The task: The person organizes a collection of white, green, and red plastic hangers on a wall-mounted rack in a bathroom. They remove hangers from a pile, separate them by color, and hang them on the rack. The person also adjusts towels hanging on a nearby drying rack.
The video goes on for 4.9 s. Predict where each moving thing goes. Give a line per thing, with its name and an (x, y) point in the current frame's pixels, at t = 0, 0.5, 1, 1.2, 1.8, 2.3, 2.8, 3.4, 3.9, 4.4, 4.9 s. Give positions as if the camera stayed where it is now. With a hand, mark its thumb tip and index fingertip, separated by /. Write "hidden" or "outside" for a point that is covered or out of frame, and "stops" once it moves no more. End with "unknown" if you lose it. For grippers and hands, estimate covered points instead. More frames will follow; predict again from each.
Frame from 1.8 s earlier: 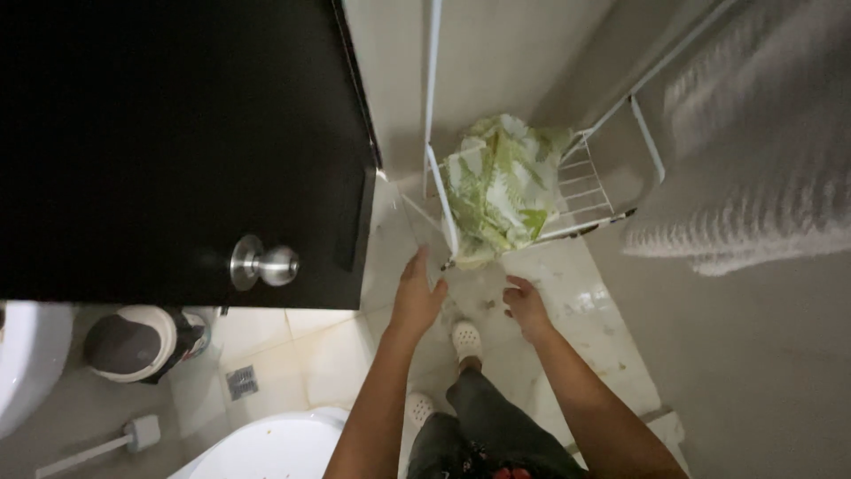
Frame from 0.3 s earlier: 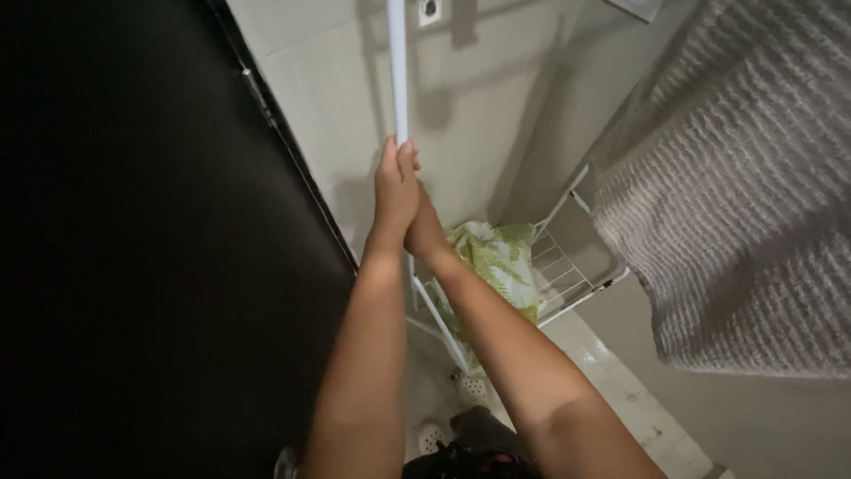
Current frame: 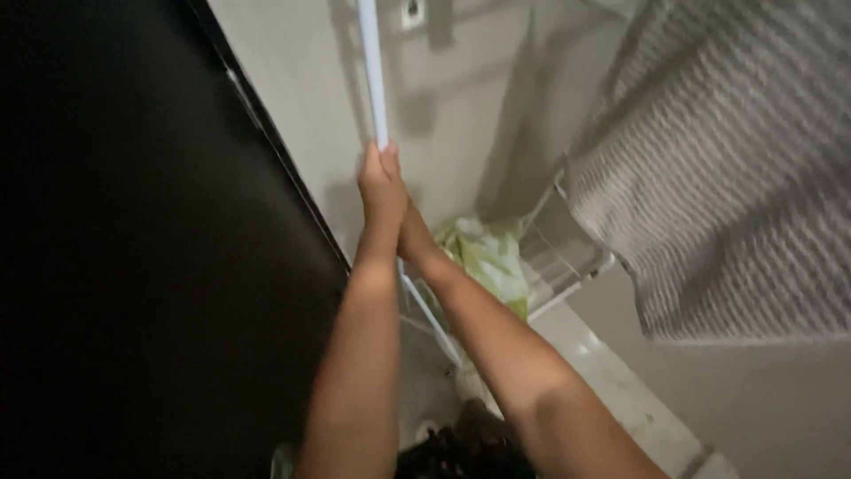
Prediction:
white metal drying rack: (485, 186) (480, 192) (480, 192) (480, 192) (480, 192) (480, 192) (480, 192) outside outside outside outside
left hand: (389, 147)/(390, 154) (432, 192)/(384, 174) (582, 297)/(557, 265) (657, 315)/(620, 279) outside outside outside outside outside outside outside
right hand: (374, 209)/(377, 184) (477, 277)/(493, 244) (572, 307)/(582, 284) (658, 331)/(664, 305) outside outside outside outside outside outside outside

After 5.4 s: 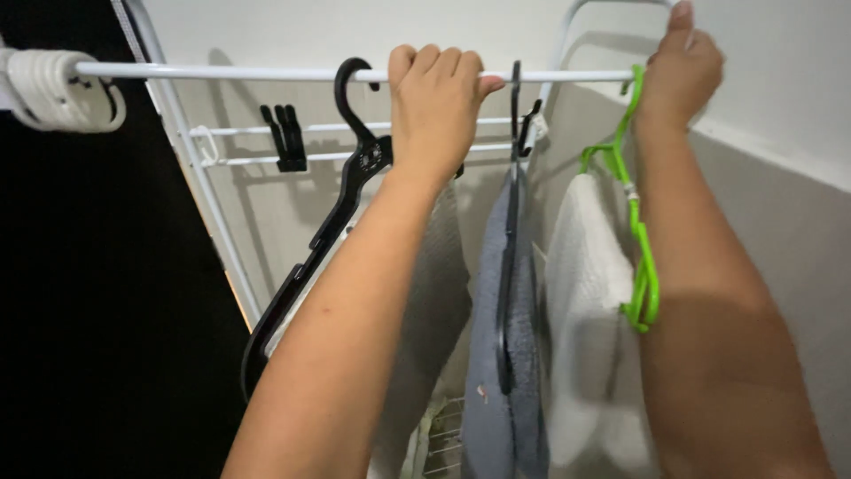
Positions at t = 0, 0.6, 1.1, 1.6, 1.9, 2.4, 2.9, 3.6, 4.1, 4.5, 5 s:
white metal drying rack: (379, 226) (373, 234) (379, 226) (380, 235) (370, 232) (345, 379) stops
left hand: (504, 78)/(474, 78) (505, 77)/(474, 79) (490, 73)/(461, 76) (495, 76)/(467, 77) (488, 65)/(467, 65) (480, 83)/(463, 20) (490, 101)/(470, 21) (522, 402)/(495, 325) outside outside outside
right hand: (687, 5)/(658, 58) (670, 5)/(646, 59) (675, 9)/(657, 53) outside/(641, 46) (664, 2)/(643, 29) (618, 52)/(657, 17) (550, 148)/(606, 81) (515, 370)/(518, 305) outside outside outside

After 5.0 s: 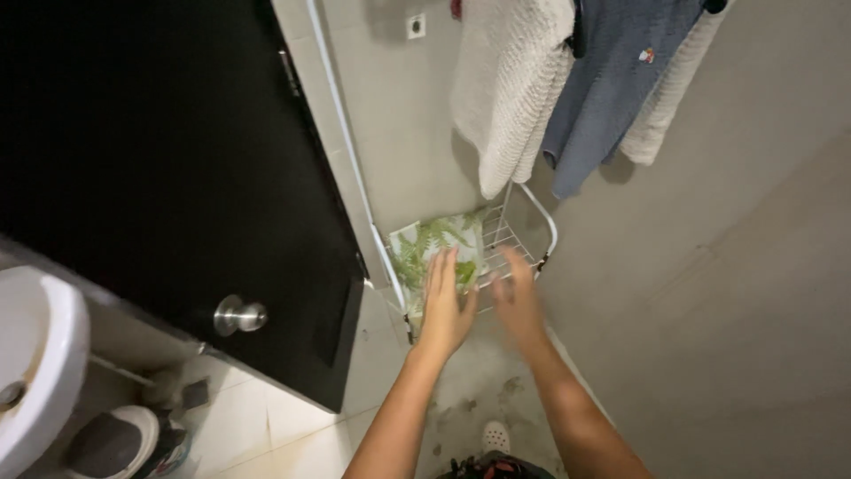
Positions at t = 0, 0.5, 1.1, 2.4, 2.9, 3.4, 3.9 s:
left hand: (473, 289)/(451, 246) (544, 212)/(545, 178) (511, 237)/(514, 205) (360, 271)/(341, 240) (377, 272)/(364, 243) (383, 283)/(376, 261) (395, 285)/(392, 265)
right hand: (496, 278)/(503, 249) (598, 166)/(595, 157) (529, 217)/(536, 199) (399, 269)/(395, 255) (422, 285)/(420, 274) (425, 323)/(426, 313) (428, 315)/(431, 300)

